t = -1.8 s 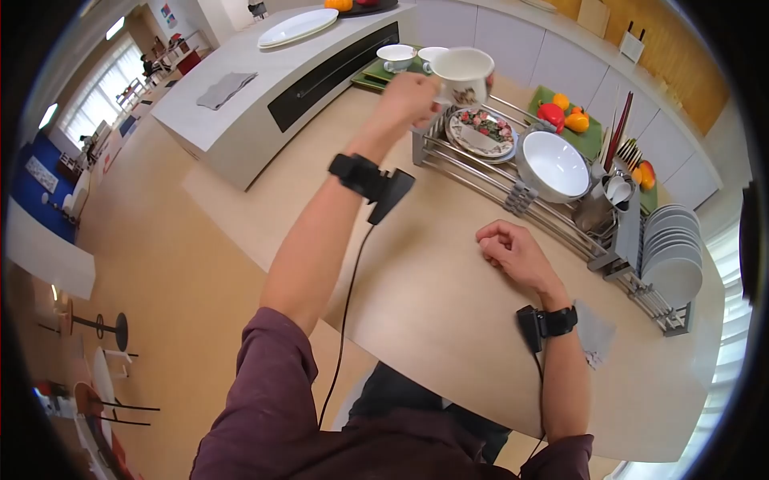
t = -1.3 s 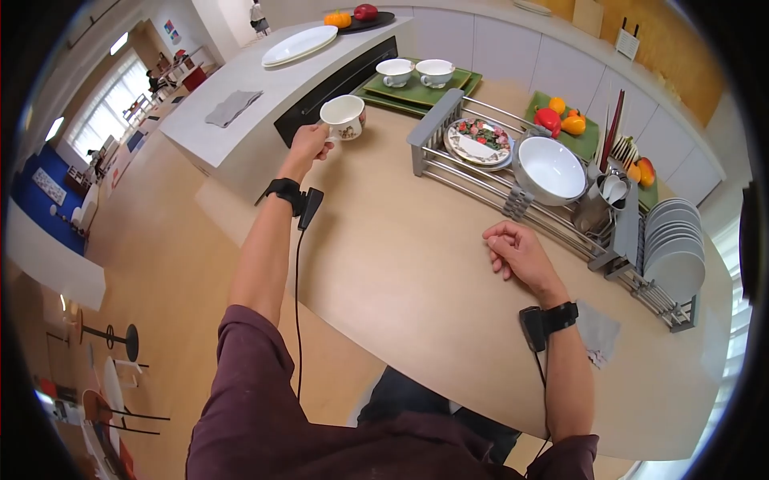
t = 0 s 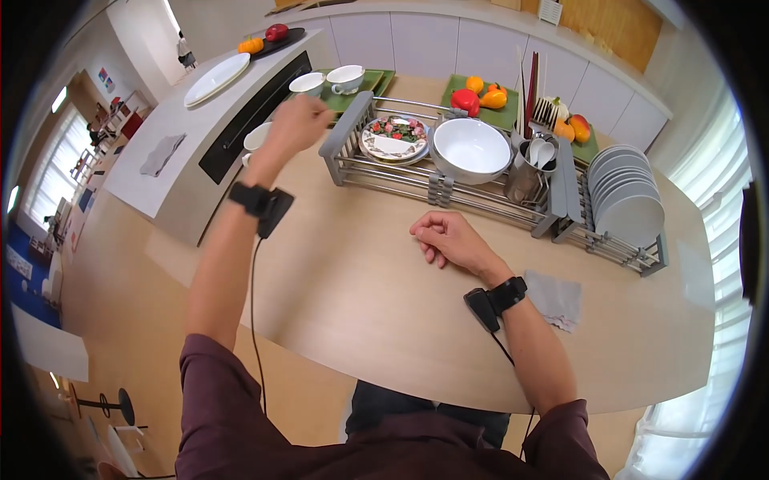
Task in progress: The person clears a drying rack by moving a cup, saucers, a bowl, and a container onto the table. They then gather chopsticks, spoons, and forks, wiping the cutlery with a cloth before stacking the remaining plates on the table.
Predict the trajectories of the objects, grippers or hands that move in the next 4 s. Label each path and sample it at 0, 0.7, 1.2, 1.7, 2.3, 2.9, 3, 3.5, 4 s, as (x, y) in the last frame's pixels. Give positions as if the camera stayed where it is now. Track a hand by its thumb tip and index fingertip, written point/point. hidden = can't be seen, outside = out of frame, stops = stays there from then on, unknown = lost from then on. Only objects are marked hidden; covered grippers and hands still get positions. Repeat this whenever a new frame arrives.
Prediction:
red floral saucer: (394, 137) (398, 138) (399, 138) (395, 135) (389, 101) (280, 190) (284, 184) (300, 172) (301, 172)
left hand: (329, 114)/(321, 116) (379, 149)/(368, 142) (378, 151)/(370, 147) (373, 151)/(368, 144) (367, 114)/(372, 116) (264, 202)/(269, 201) (269, 197)/(274, 196) (285, 180)/(283, 181) (286, 184)/(281, 193)
right hand: (418, 232)/(415, 237) (422, 124)/(421, 119) (424, 129)/(422, 123) (413, 121)/(424, 116) (423, 91)/(429, 97) (414, 174)/(410, 178) (414, 181)/(411, 185) (443, 169)/(440, 171) (412, 110)/(417, 109)

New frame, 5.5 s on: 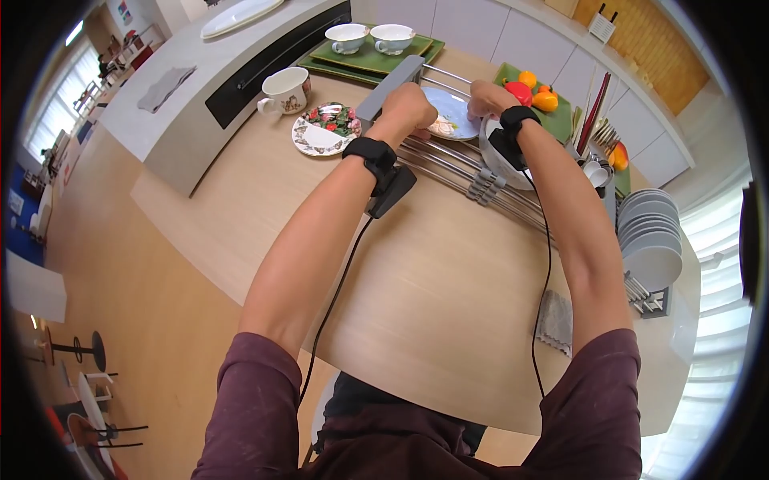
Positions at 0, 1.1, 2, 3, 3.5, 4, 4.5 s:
blue floral plate: (447, 114) (436, 77) (240, 184) (254, 152) stops
white bowl: (502, 154) (502, 154) (502, 154) (502, 154) (502, 154) (525, 150) (521, 148)
left hand: (425, 116)/(419, 119) (430, 89)/(415, 64) (223, 203)/(224, 181) (236, 174)/(238, 168) (291, 145)/(291, 126) (500, 143)/(479, 129) (492, 132)/(486, 130)
right hand: (470, 117)/(476, 109) (469, 84)/(472, 92) (382, 234)/(383, 213) (472, 290)/(462, 278) (513, 261)/(501, 254) (546, 189)/(552, 179) (526, 184)/(528, 181)

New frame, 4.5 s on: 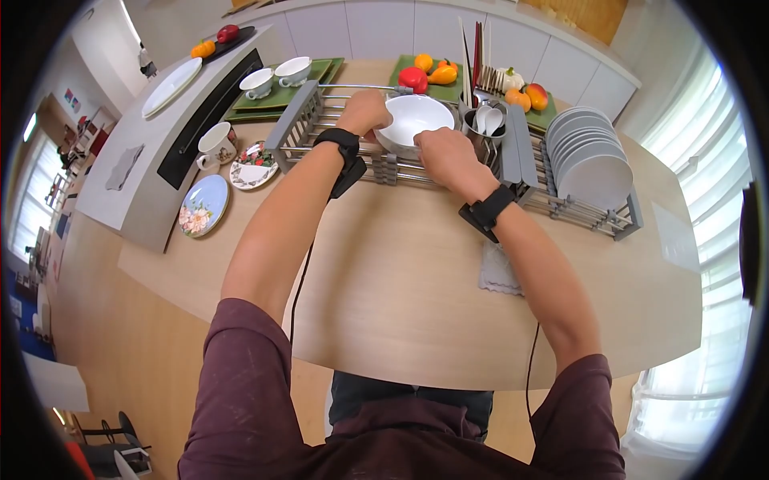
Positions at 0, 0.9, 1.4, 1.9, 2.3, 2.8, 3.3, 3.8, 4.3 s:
white bowl: (413, 124) (355, 100) (318, 204) (325, 206) (324, 202) (280, 175) (233, 227) (241, 218) (236, 215)
clear glass bowl: (413, 137) (348, 125) (309, 227) (316, 224) (318, 223) (318, 223) (322, 217) (318, 213) (315, 212)
left hand: (380, 120)/(378, 120) (318, 111)/(316, 99) (284, 219)/(285, 194) (287, 220)/(288, 203) (291, 215)/(286, 206) (230, 185)/(242, 183) (202, 239)/(212, 244) (211, 230)/(221, 237) (202, 224)/(215, 230)
right hand: (423, 152)/(425, 149) (374, 116)/(405, 96) (346, 191)/(356, 182) (361, 182)/(361, 176) (336, 168)/(348, 157) (299, 142)/(319, 130) (360, 213)/(371, 202) (351, 218)/(360, 209) (364, 224)/(381, 205)

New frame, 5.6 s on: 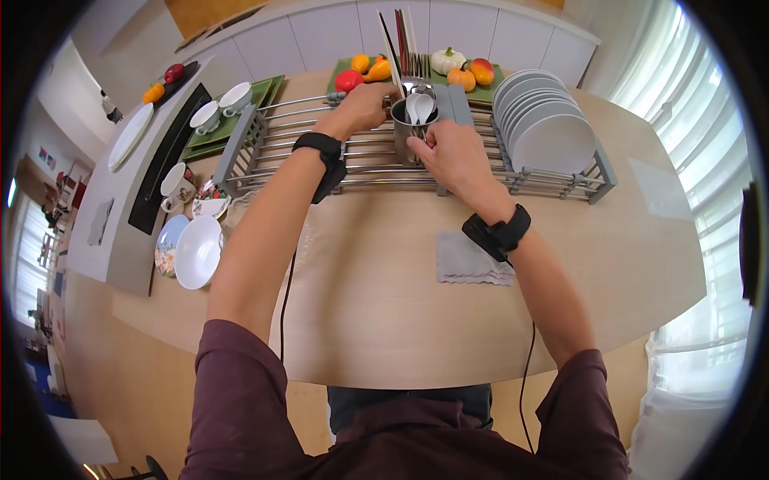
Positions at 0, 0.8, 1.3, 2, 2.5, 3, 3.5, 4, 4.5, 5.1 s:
steel tumbler: (402, 100) (338, 86) (307, 123) (343, 217) (352, 233) (355, 230) (364, 229) (382, 228) stops
steel mug with handle: (413, 132) (413, 130) (413, 130) (407, 132) (403, 113) (437, 192) (432, 210) (449, 208) stops
bunch of chopsticks: (399, 53) (315, 41) (249, 79) (287, 171) (298, 179) (303, 176) (315, 175) (342, 178) (356, 167) (292, 155)
bunch of spoons and forks: (418, 102) (417, 99) (416, 101) (407, 102) (401, 76) (437, 153) (433, 178) (451, 177) stops
left hand: (391, 111)/(400, 99) (326, 97)/(324, 83) (289, 142)/(284, 135) (322, 247)/(324, 235) (337, 257)/(335, 244) (335, 252)/(333, 238) (341, 253)/(341, 238) (357, 258)/(355, 235) (368, 118)/(373, 133) (252, 18)/(283, 47)
right hand: (412, 143)/(436, 152) (404, 141)/(434, 151) (409, 140)/(431, 150) (405, 134)/(409, 154) (410, 109)/(410, 139) (459, 198)/(450, 226) (446, 218)/(441, 243) (462, 219)/(460, 239) (476, 238)/(482, 236) (405, 252)/(427, 208)

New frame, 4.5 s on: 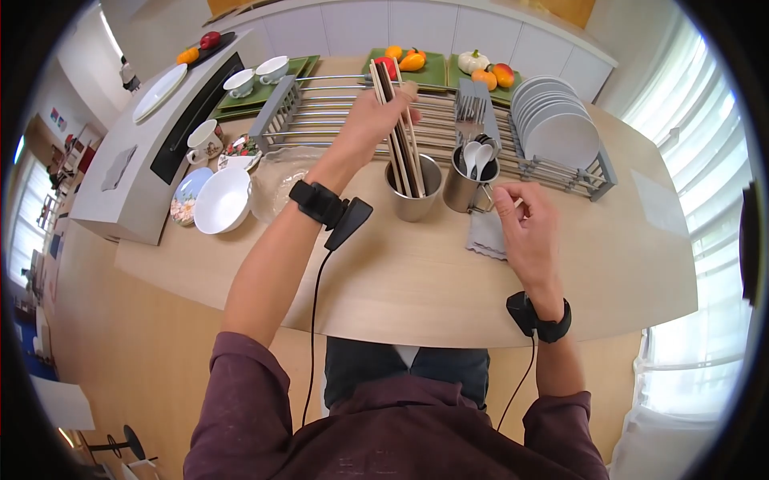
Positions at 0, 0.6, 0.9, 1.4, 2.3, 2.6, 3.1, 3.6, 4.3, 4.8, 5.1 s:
bunch of chopsticks: (398, 128) (365, 94) (347, 234) (358, 243) (347, 239) (352, 235) (358, 234) (360, 238) (351, 230) stops
left hand: (415, 88)/(414, 104) outside/(371, 15) (347, 164)/(356, 174) (349, 258)/(347, 228) (344, 241)/(338, 233) (355, 253)/(348, 231) (366, 251)/(359, 214) (407, 199)/(416, 189) (414, 289)/(423, 269) (383, 296)/(384, 281) (382, 305)/(382, 294)
right hand: (498, 191)/(501, 193) (454, 171)/(471, 142) (339, 281)/(348, 269) (359, 263)/(367, 253) (351, 264)/(363, 240) (362, 268)/(366, 253) (478, 214)/(486, 201) (478, 152)/(497, 132) (455, 138)/(474, 132) (461, 126)/(478, 134) (460, 127)/(473, 132)

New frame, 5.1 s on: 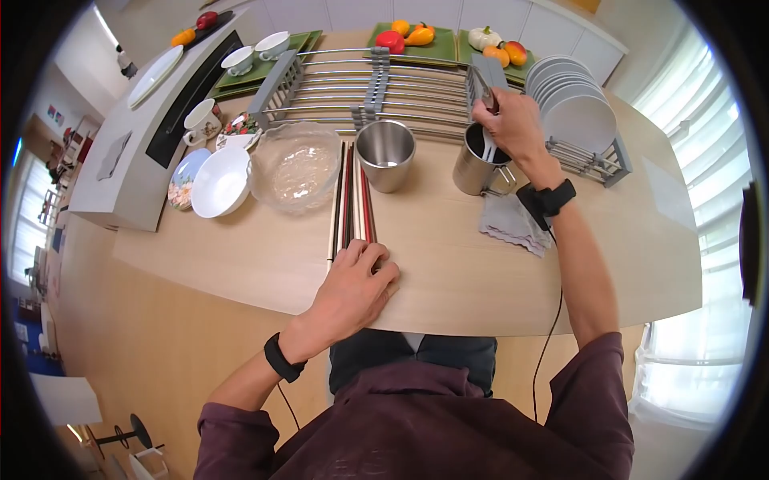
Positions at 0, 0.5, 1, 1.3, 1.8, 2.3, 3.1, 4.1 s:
steel mug with handle: (481, 161) (481, 161) (481, 161) (481, 161) (481, 161) (481, 161) (463, 159) (454, 149)
bunch of spoons and forks: (488, 115) (503, 104) (501, 90) (433, 202) (426, 218) (421, 215) (411, 213) (466, 222)
left hand: (392, 291)/(391, 279) (384, 282)/(388, 265) (468, 204)/(425, 139) (453, 262)/(436, 224) (434, 243)/(417, 220) (430, 237)/(409, 207) (422, 263)/(418, 228) (430, 272)/(443, 240)
right hand: (476, 103)/(488, 109) (493, 77)/(508, 85) (488, 27)/(510, 48) (425, 158)/(446, 170) (416, 178)/(441, 193) (415, 174)/(433, 177) (469, 169)/(480, 191) (502, 249)/(503, 215)

